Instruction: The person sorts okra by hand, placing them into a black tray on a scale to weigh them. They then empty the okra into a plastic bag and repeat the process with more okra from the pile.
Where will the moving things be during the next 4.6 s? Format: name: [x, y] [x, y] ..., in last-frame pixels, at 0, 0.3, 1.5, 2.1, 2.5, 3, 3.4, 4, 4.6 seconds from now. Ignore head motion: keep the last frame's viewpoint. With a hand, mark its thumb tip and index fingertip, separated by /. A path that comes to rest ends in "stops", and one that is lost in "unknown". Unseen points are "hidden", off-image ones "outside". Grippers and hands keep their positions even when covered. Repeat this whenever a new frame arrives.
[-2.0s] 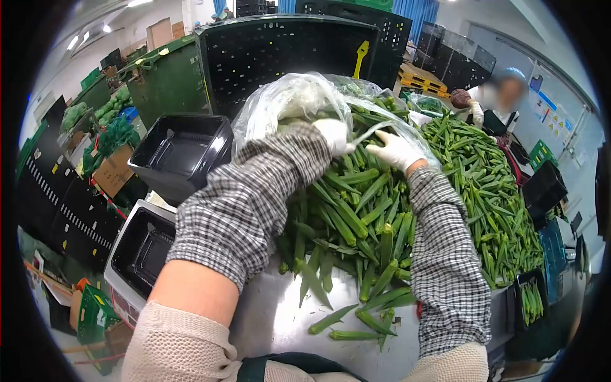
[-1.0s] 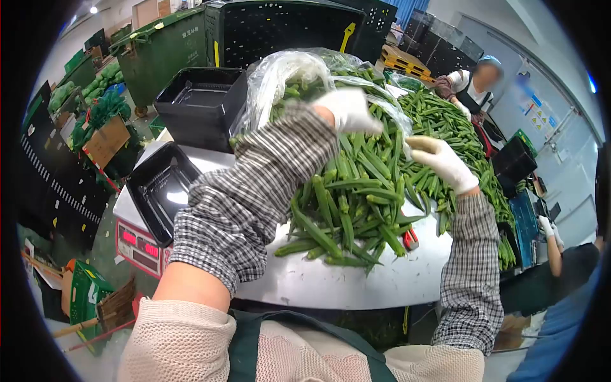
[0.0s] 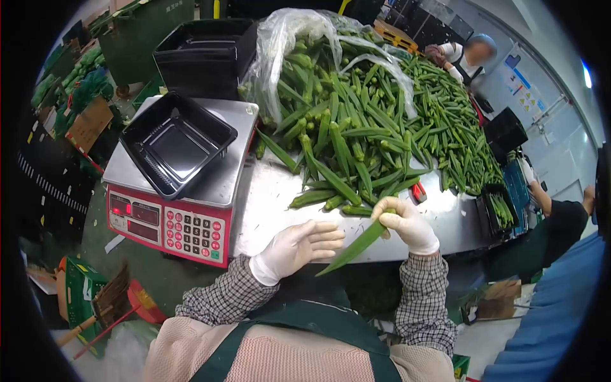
bunch of green okra: [355, 247] [341, 241] [316, 213] [311, 219] [310, 219] [312, 220] [313, 221] [315, 220] [317, 218]
left hand: [311, 220]/[335, 228] [337, 221]/[360, 229] [316, 203]/[328, 195] [317, 208]/[325, 203] [316, 208]/[325, 204] unknown
right hand: [380, 217]/[375, 219] [361, 213]/[352, 207] [343, 224]/[335, 239] [414, 231]/[417, 225] [366, 204]/[366, 188] [367, 188]/[357, 190] [375, 195]/[367, 191] [358, 216]/[352, 202] [388, 186]/[382, 176]

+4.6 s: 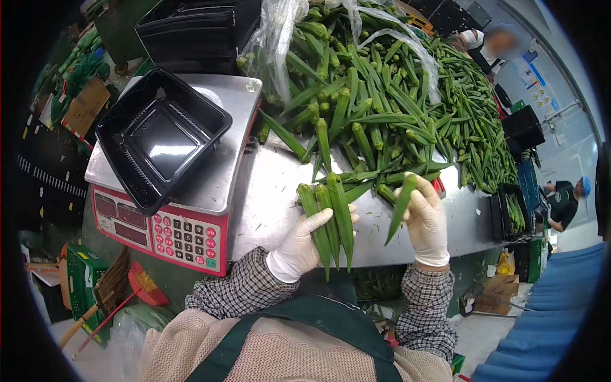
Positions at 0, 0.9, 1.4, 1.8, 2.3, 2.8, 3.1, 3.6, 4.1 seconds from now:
bunch of green okra: [329, 221] [341, 232] [332, 224] [334, 222] [328, 222] [333, 222] stops
left hand: [328, 209]/[345, 202] [348, 241]/[358, 223] [340, 224]/[345, 206] [340, 223]/[346, 205] [333, 222]/[341, 206] [337, 222]/[345, 205] [332, 218]/[345, 206] [328, 220]/[342, 200] [328, 218]/[346, 201]
right hand: [415, 191]/[408, 176] [367, 192]/[370, 186] [423, 229]/[428, 220] [425, 221]/[412, 227] [378, 226]/[386, 215] [469, 208]/[463, 199] [411, 229]/[405, 217] [446, 179]/[447, 164] [451, 213]/[444, 208]

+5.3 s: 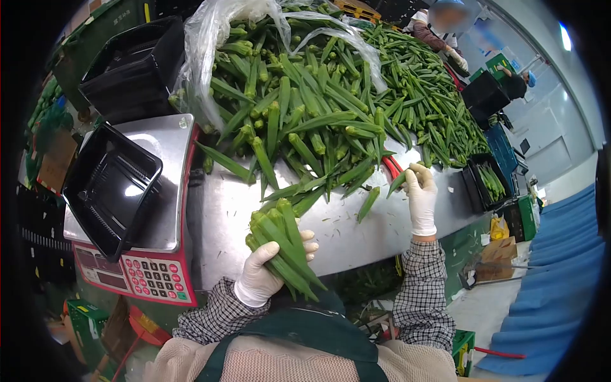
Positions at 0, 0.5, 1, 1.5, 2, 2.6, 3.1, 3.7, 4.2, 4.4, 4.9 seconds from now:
bunch of green okra: [284, 248] [292, 250] [190, 287] [111, 187] [118, 191] stops
bunch of green okra: hidden hidden hidden hidden hidden [260, 268] [256, 250] [257, 252] [263, 250] [263, 249] [276, 242]
left hand: [273, 245]/[295, 221] [277, 251]/[300, 228] [181, 338]/[155, 251] [95, 207]/[91, 163] [45, 243]/[34, 184] [241, 228]/[271, 226] [253, 225]/[267, 217] [253, 226]/[269, 224] [262, 228]/[275, 222] [260, 226]/[276, 220] [273, 231]/[287, 217]
right hand: [408, 172]/[408, 166] [320, 253]/[312, 239] [241, 305]/[200, 279] [290, 237]/[282, 209] [232, 173]/[240, 164] [291, 232]/[257, 217] [253, 138]/[246, 130] [409, 245]/[401, 233] [301, 216]/[290, 205] [347, 176]/[339, 169] [312, 185]/[300, 178]

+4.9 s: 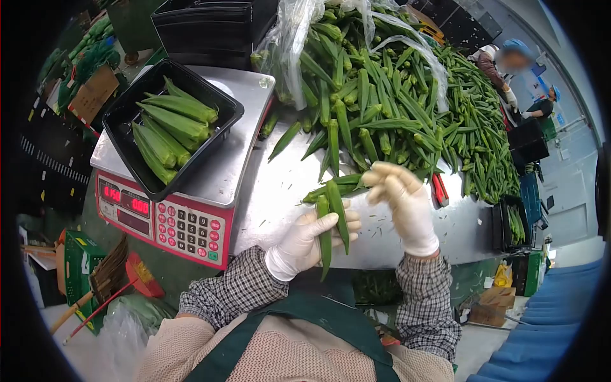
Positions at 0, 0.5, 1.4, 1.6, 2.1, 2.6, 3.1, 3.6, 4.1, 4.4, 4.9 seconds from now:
bunch of green okra: [331, 224] [322, 220] [305, 230] [311, 232] [315, 235] [317, 222] stops
left hand: [334, 213]/[346, 203] [328, 206]/[338, 197] [307, 204]/[316, 211] [315, 204]/[326, 213] [323, 207]/[337, 204] [320, 207]/[324, 194] [319, 216]/[326, 192] [310, 205]/[327, 198] [316, 209]/[331, 201] [316, 205]/[329, 195] [317, 206]/[329, 194]
right hand: [385, 179]/[373, 169] [365, 222]/[362, 217] [344, 187]/[338, 175] [402, 172]/[392, 160] [364, 194]/[362, 181] [355, 238]/[359, 222] [389, 238]/[393, 237] [346, 198]/[345, 192] [400, 185]/[397, 173] [367, 220]/[360, 210] [387, 182]/[383, 171]

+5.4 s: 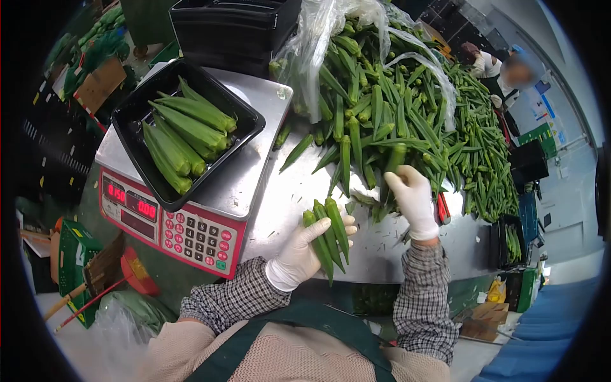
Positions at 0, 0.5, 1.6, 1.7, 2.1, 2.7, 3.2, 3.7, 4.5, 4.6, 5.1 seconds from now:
bunch of green okra: [327, 236] [327, 238] [324, 241] [324, 241] [322, 240] [322, 240] [321, 240] [332, 271] [196, 130] [196, 126] [78, 41]
left hand: [326, 218]/[340, 208] [331, 231]/[339, 210] [333, 232]/[339, 217] [325, 230]/[338, 212] [323, 224]/[338, 210] [325, 224]/[339, 212] [326, 225]/[341, 215] [343, 266]/[365, 243] [161, 143]/[201, 98] [158, 138]/[193, 96] unknown
right hand: [391, 174]/[393, 173] [361, 163]/[368, 158] [359, 243]/[362, 235] [383, 193]/[387, 187] [394, 167]/[404, 161] [454, 210]/[439, 211] [436, 232]/[433, 229] [354, 258]/[345, 232] [381, 223]/[379, 209] [382, 225]/[381, 213] [316, 193]/[310, 177]

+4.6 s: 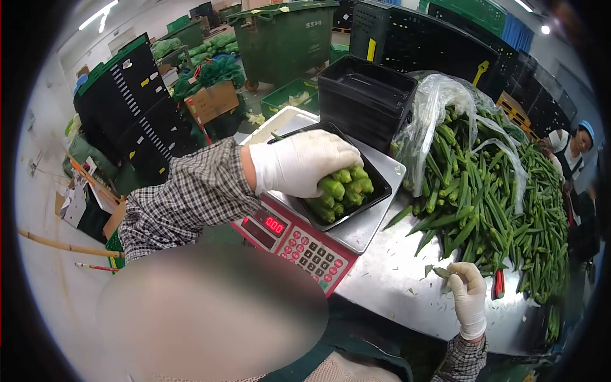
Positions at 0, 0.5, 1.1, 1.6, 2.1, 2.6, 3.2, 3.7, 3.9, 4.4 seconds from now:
black plastic tray: [331, 176] [331, 176] [327, 175] [349, 187] [520, 326] [530, 323] [530, 323] [528, 322] [530, 317] [536, 319]
black plastic tray: [368, 82] [368, 82] [368, 82] [368, 82] [369, 82] [379, 90] [378, 93] [334, 165] stops
bunch of green okra: [332, 204] [332, 204] [332, 204] [355, 194] [519, 329] [530, 325] stops
bunch of green okra: [344, 180] [271, 79] [269, 98] [332, 91] [370, 112] [380, 102] [365, 94] [320, 204] [352, 157] [355, 168]
left hand: [324, 180]/[359, 163] [269, 109]/[281, 66] [271, 127]/[282, 82] [341, 113]/[358, 76] [369, 129]/[379, 109] [381, 123]/[388, 106] [374, 111]/[390, 87] [329, 220]/[349, 201] [349, 166]/[365, 154] [401, 164]/[401, 155]
right hand: [451, 279]/[452, 270] [416, 244]/[415, 232] [371, 175]/[381, 164] [410, 206]/[409, 211] [526, 354]/[523, 360] [526, 357]/[524, 361] [530, 348]/[529, 346] [541, 335]/[543, 334] [540, 308]/[544, 304] [542, 332]/[546, 328]

